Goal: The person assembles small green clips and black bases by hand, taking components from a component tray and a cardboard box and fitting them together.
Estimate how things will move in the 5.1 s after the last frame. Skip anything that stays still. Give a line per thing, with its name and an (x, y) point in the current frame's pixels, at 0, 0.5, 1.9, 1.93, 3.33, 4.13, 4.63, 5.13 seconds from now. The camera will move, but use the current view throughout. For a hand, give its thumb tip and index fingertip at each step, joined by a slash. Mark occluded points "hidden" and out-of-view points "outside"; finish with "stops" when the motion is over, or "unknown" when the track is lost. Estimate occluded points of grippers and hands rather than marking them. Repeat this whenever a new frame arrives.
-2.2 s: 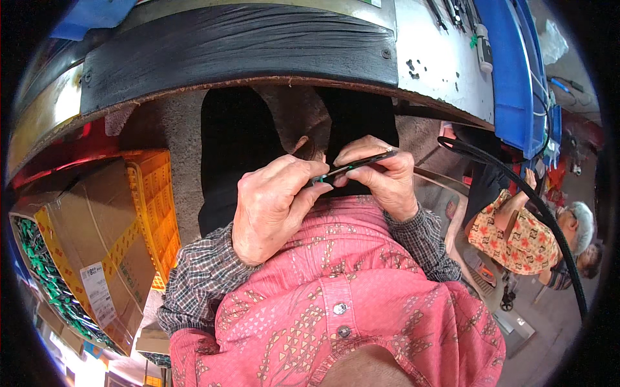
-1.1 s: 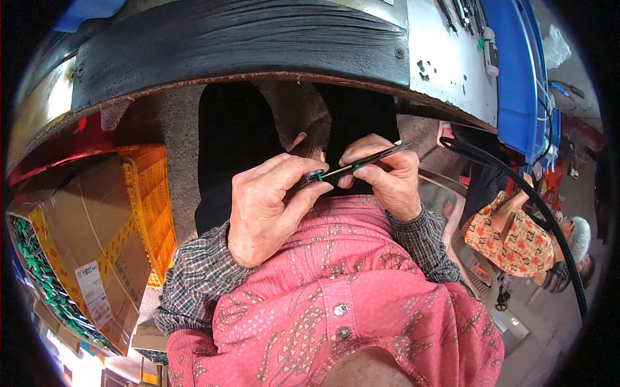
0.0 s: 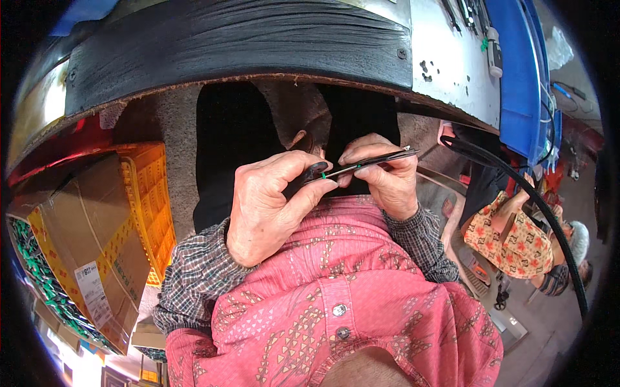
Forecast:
black drawing compass with green adjustment wheel: (344, 169) (343, 169) (342, 171) (342, 171) (313, 155) (315, 147) (326, 146) (319, 148)
left hand: (324, 182)/(325, 168) (326, 186)/(326, 165) (315, 190)/(328, 173) (316, 190)/(328, 172) (303, 151)/(313, 144) (313, 153)/(307, 103) (328, 160)/(314, 90) (316, 148)/(313, 159)
right hand: (358, 172)/(348, 159) (354, 170)/(346, 158) (348, 165)/(341, 139) (349, 164)/(342, 135) (343, 153)/(330, 144) (307, 202)/(343, 112) (313, 186)/(352, 101) (313, 183)/(345, 108)

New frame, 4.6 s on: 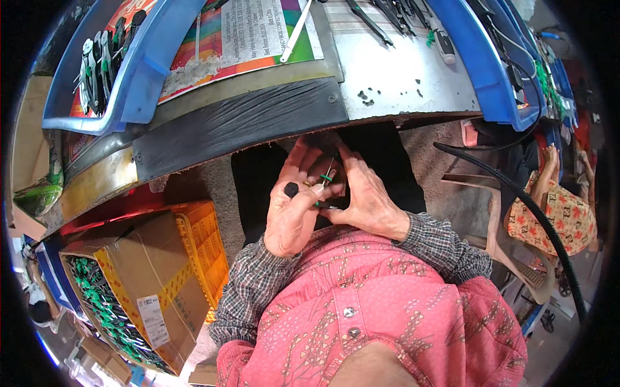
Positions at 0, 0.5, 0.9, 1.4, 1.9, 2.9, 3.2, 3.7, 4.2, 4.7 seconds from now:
black drawing compass with green adjustment wheel: (325, 178) (321, 181) (320, 184) (317, 187) (315, 188) (313, 192) (312, 195) (319, 184) (314, 196) (317, 197)
left hand: (323, 187)/(306, 139) (315, 181)/(314, 190) (313, 176)/(312, 153) (306, 167)/(303, 150) (297, 163)/(300, 153) (293, 163)/(297, 167) (297, 166)/(299, 170) (305, 184)/(297, 170) (302, 189)/(300, 174) (307, 190)/(308, 174)
right hand: (327, 212)/(340, 137) (328, 210)/(336, 145) (327, 215)/(332, 153) (326, 217)/(329, 158) (324, 216)/(326, 159) (324, 215)/(321, 178) (323, 213)/(322, 187) (325, 206)/(328, 177) (328, 197)/(325, 194) (330, 200)/(326, 201)

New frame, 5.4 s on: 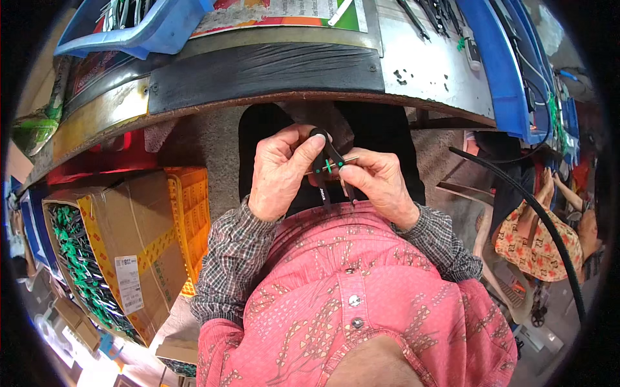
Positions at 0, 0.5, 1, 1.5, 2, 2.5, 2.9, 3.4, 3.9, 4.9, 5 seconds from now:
left hand: (320, 139)/(327, 139) (323, 144)/(329, 143) (322, 144)/(330, 143) (321, 144)/(328, 144) (321, 142)/(328, 141) (315, 142)/(323, 141) (313, 142)/(321, 141) (314, 168)/(313, 152) (325, 190)/(323, 180) (314, 196)/(315, 182) (315, 185)/(314, 165)
right hand: (341, 170)/(335, 171) (330, 172)/(328, 170) (328, 171)/(328, 172) (327, 172)/(326, 170) (328, 175)/(326, 169) (329, 184)/(329, 173) (328, 186)/(327, 178) (332, 179)/(328, 173) (332, 179)/(329, 177) stops

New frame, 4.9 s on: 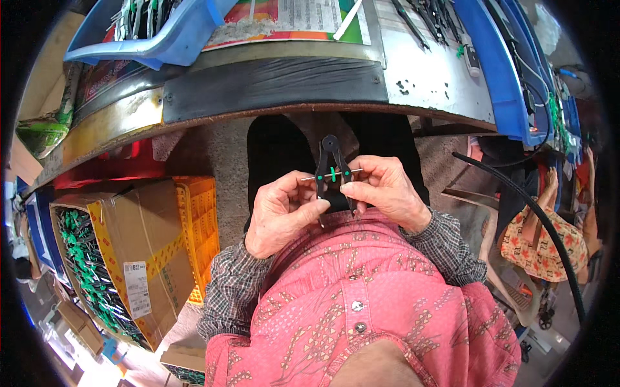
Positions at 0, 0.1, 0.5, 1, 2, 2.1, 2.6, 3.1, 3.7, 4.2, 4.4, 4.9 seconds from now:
left hand: (323, 203)/(323, 190) (323, 192)/(322, 173) (321, 158)/(323, 147) (323, 157)/(324, 152) (325, 153)/(326, 150) (325, 153)/(327, 151) (324, 154)/(323, 148) (319, 153)/(320, 148) (320, 154)/(323, 150) (322, 154)/(324, 150) (323, 153)/(324, 148) (316, 149)/(318, 144)
right hand: (343, 187)/(344, 186) (343, 189)/(342, 188) (342, 190)/(340, 186) (342, 192)/(341, 188) (332, 189)/(336, 185) (330, 186)/(336, 186) (329, 191)/(330, 179) (344, 203)/(322, 193) (344, 209)/(323, 200) (342, 208)/(321, 197) (339, 207)/(321, 197) (328, 198)/(319, 196)

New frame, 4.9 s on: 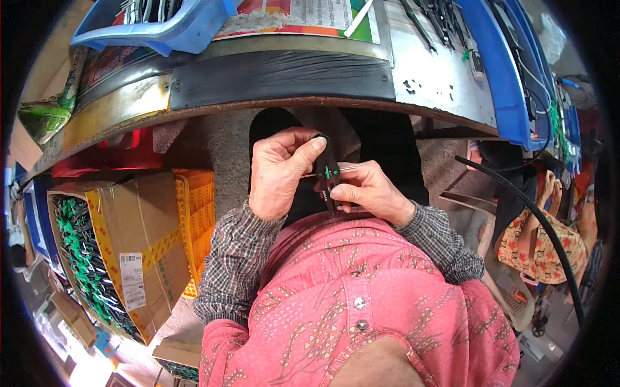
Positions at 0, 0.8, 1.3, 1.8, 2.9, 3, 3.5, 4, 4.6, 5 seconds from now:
left hand: (321, 143)/(322, 139) (312, 154)/(322, 142) (304, 148)/(321, 140) (297, 149)/(316, 142) (329, 194)/(321, 187) (329, 193)/(322, 181) (330, 195)/(323, 181) (329, 191)/(322, 178) (326, 194)/(321, 184) (317, 195)/(316, 184)
right hand: (330, 194)/(321, 191) (331, 198)/(331, 197) (330, 198)/(327, 190) (333, 186)/(328, 184) (334, 184)/(330, 186) (334, 185)/(330, 186) (334, 183)/(330, 186) (334, 182)/(330, 183) (336, 184)/(334, 187) (340, 185)/(341, 190)

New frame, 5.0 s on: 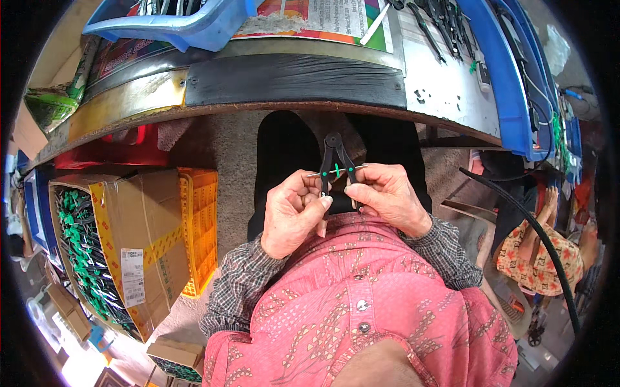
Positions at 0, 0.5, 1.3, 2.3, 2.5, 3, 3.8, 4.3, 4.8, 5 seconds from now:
black drawing compass with green adjustment wheel: (337, 171) (337, 166) (336, 168) (330, 175) (329, 175) (325, 175) (338, 189) (335, 185) stops
left hand: (327, 198)/(325, 187) (327, 195)/(325, 175) (325, 168)/(322, 144) (322, 154)/(322, 149) (321, 149)/(322, 149) (316, 149)/(319, 148) (325, 163)/(328, 160) (320, 156)/(326, 153) stops
right hand: (349, 189)/(349, 194) (351, 186)/(356, 194) (348, 187)/(350, 192) (343, 192)/(345, 194) (341, 193)/(344, 195) (342, 192)/(342, 190) (367, 188)/(335, 197) (367, 190)/(319, 199) (367, 193)/(321, 200) (363, 196)/(321, 201)

